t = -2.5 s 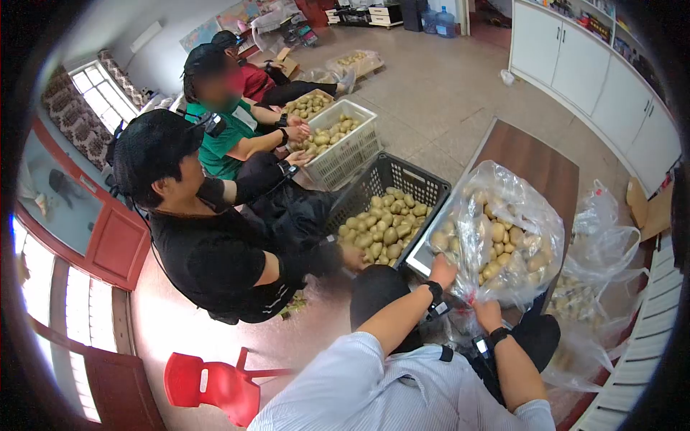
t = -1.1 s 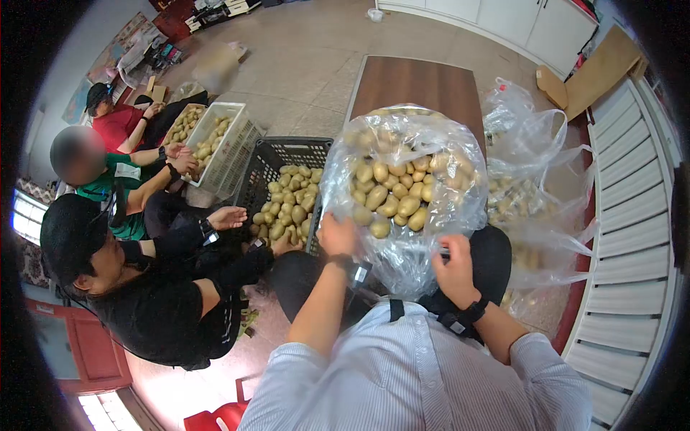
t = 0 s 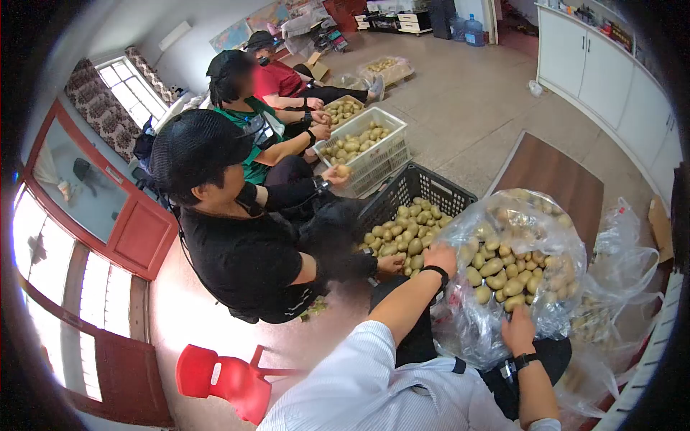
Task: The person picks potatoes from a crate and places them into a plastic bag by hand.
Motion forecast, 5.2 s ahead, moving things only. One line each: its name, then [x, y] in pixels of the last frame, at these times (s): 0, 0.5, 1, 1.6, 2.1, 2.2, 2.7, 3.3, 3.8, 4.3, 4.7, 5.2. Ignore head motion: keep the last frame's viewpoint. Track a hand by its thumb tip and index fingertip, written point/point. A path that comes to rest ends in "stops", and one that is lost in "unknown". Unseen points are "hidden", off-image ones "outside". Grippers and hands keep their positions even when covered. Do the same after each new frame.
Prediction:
oblong yellow potato: hidden hidden hidden hidden hidden hidden hidden hidden hidden [498, 302] [478, 307] [449, 247]
left hand: [451, 260]/[451, 253] [462, 260]/[462, 254] [461, 260]/[459, 252] [451, 255]/[447, 252] [457, 260]/[456, 251] [464, 261]/[464, 249] [458, 263]/[457, 257] [454, 267]/[451, 264] [455, 271]/[455, 267] [471, 271]/[467, 268] [485, 293]/[487, 302] [445, 235]/[451, 235]
right hand: [505, 322]/[515, 310] [509, 308]/[520, 290] [505, 298]/[516, 281] [508, 297]/[514, 279] [508, 298]/[512, 281] [508, 297]/[512, 281] [508, 297]/[512, 280] [509, 295]/[514, 278] [512, 293]/[520, 276] [498, 306]/[504, 294] [487, 303]/[487, 299] [494, 313]/[493, 311]

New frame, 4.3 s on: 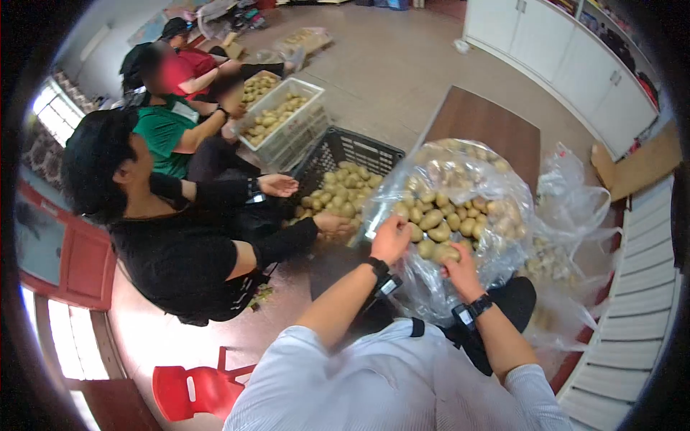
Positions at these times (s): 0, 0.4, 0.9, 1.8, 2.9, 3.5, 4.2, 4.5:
oblong yellow potato: [445, 254] [425, 263] [381, 205] [339, 199] [337, 205] hidden hidden hidden
large oval yellow potato: hidden hidden hidden hidden [459, 251] [460, 252] [441, 245] [413, 232]
left hand: [410, 226]/[405, 224] [429, 247]/[433, 256] [375, 193]/[381, 193] [330, 193]/[338, 191] [339, 205]/[336, 203] [335, 209]/[330, 209] [354, 191]/[355, 195] [405, 213]/[407, 223]
right hand: [446, 258]/[450, 245] [434, 256]/[432, 253] [444, 266]/[442, 264] [456, 261]/[460, 242] [458, 260]/[461, 245] [459, 261]/[462, 246] [434, 251]/[439, 239] [411, 236]/[414, 228]

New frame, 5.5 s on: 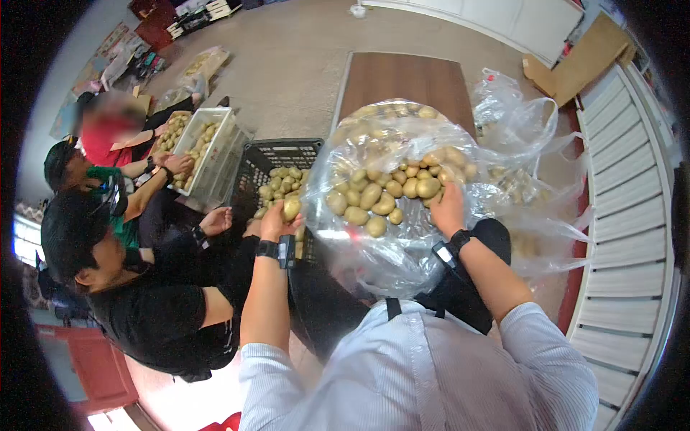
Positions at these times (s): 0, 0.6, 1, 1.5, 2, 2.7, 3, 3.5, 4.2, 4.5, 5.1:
oval yellow potato: hidden [416, 199] [415, 200] [383, 213] [334, 224] [312, 207] [304, 209] [297, 211] [292, 214] stops
left hand: [279, 199]/[288, 200] [272, 229]/[270, 227] [279, 227]/[277, 227] [302, 199]/[305, 200] [332, 210]/[337, 214] [309, 200]/[314, 203] [300, 199]/[306, 204] [291, 199]/[301, 212] [288, 204]/[293, 216] [289, 203]/[293, 212] [286, 210]/[289, 214]
right hand: [436, 199]/[446, 184] [418, 207]/[418, 188] [418, 216]/[415, 200] [385, 212]/[387, 199] [339, 216]/[338, 215] [422, 233]/[419, 225] [425, 236]/[421, 228] [425, 219]/[422, 213] [449, 198]/[453, 195] [465, 184]/[466, 185] [439, 211]/[440, 209]

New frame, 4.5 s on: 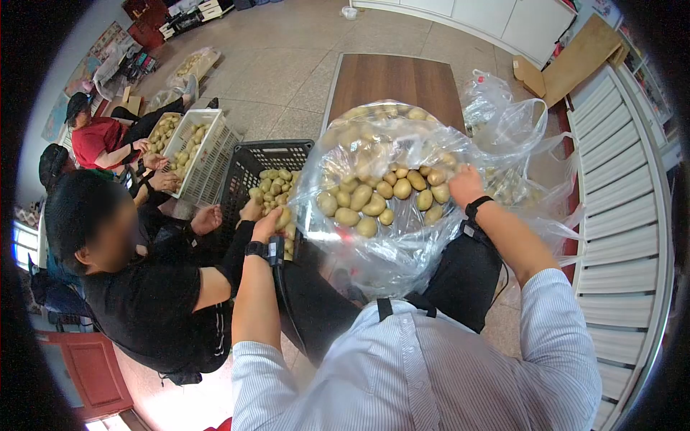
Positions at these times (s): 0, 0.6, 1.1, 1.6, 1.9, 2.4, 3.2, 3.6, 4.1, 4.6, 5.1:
yellow potato: hidden [411, 206] [411, 206] [411, 206] [411, 206] [403, 212] [356, 209] [344, 217] [316, 219] [283, 206] hidden
left hand: [280, 205]/[283, 214] [277, 212]/[280, 216] [274, 221]/[273, 227] [273, 224]/[272, 227] [271, 208]/[275, 214] [273, 210]/[277, 216] [302, 202]/[304, 208] [301, 200]/[305, 205] [317, 207]/[323, 213] [281, 202]/[287, 204] [274, 226]/[272, 227]
right hand: [456, 184]/[457, 185] [430, 211]/[431, 210] [427, 215]/[419, 191] [418, 220]/[407, 199] [416, 220]/[400, 201] [414, 217]/[408, 197] [356, 215]/[354, 200] [340, 211]/[345, 220] [322, 215]/[324, 216] [389, 211]/[391, 195] [406, 224]/[401, 210]

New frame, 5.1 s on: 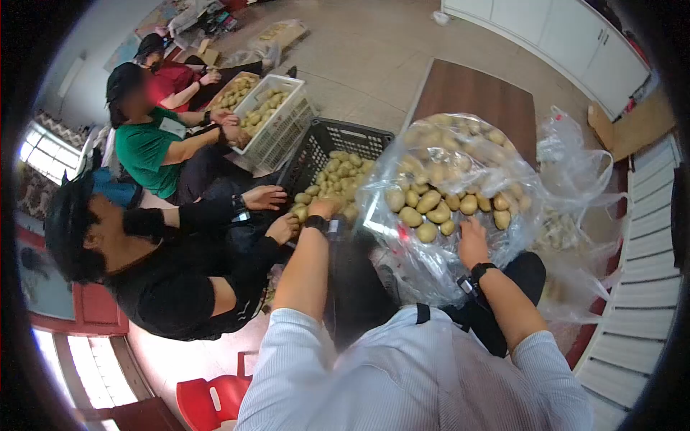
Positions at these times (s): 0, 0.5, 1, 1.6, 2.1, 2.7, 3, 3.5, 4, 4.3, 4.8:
small yellow potato: [447, 227] [447, 227] [460, 231] [428, 216] [388, 212] [355, 193] [346, 197] hidden hidden hidden hidden
left hand: [337, 207]/[333, 207] [326, 214]/[323, 216] [340, 201]/[341, 206] [373, 193]/[372, 195] [390, 203]/[391, 205] [349, 185]/[353, 185] [338, 189]/[342, 189] [339, 213]/[332, 205] [328, 211]/[328, 214] [330, 210]/[328, 210] [355, 187]/[356, 190]
right hand: [465, 240]/[464, 225] [464, 238]/[464, 222] [457, 237]/[465, 224] [425, 218]/[430, 209] [403, 216]/[401, 209] [438, 226]/[436, 215] [443, 230]/[440, 221] [452, 234]/[452, 226] [453, 236]/[451, 224] [452, 239]/[448, 227] [436, 220]/[443, 208]

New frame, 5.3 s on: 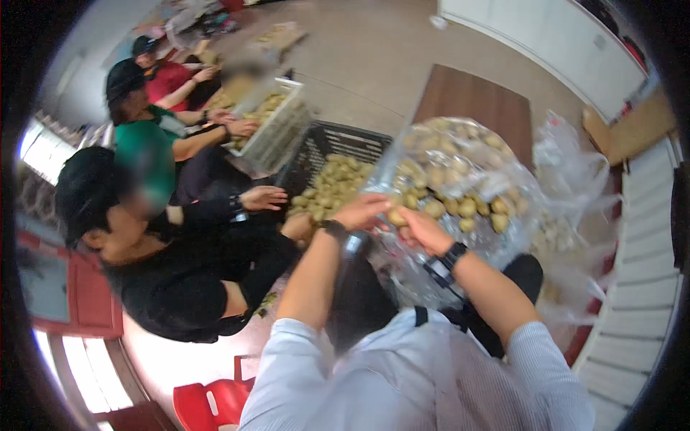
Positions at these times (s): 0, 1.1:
round yellow potato: [397, 217] [344, 211]
left hand: [388, 202]/[390, 201] [336, 207]/[329, 208]
right hand: [402, 209]/[401, 223] [427, 245]/[421, 233]

